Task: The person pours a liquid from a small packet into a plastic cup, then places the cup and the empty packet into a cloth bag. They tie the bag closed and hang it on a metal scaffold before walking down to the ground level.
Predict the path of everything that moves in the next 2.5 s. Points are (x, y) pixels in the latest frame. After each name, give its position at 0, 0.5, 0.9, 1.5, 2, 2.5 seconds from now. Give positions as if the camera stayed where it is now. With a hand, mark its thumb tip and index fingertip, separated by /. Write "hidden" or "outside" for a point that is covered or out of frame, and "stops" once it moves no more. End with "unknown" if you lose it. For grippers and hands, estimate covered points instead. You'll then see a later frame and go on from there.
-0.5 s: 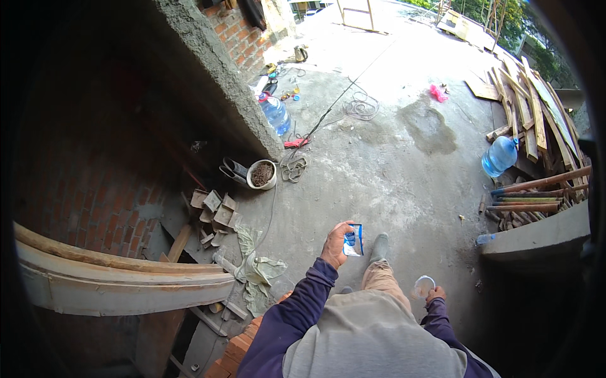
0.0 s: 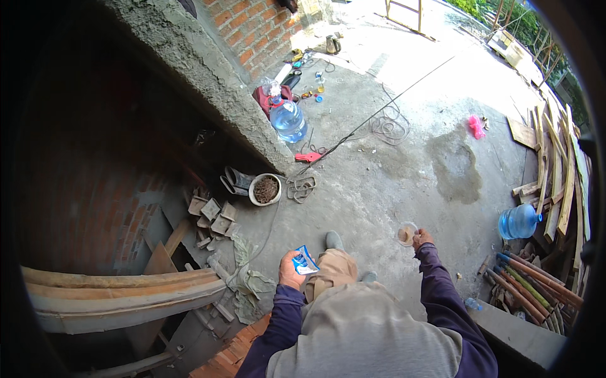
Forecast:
blue and white sachet: (304, 261) (319, 135) (323, 103) (342, 62) (313, 50) (304, 48)
clear plastic cup with brown contents: (406, 233) (411, 201) (404, 149) (395, 117) (367, 63) (350, 42)
left hand: (298, 252)/(303, 250) (313, 127)/(318, 127) (318, 96)/(322, 97) (339, 57)/(341, 59) (311, 47)/(313, 49) (299, 47)/(302, 48)
right hand: (416, 237)/(416, 236) (419, 203)/(418, 202) (413, 149)/(413, 151) (401, 115)/(401, 118) (372, 60)/(373, 63) (355, 38)/(355, 39)

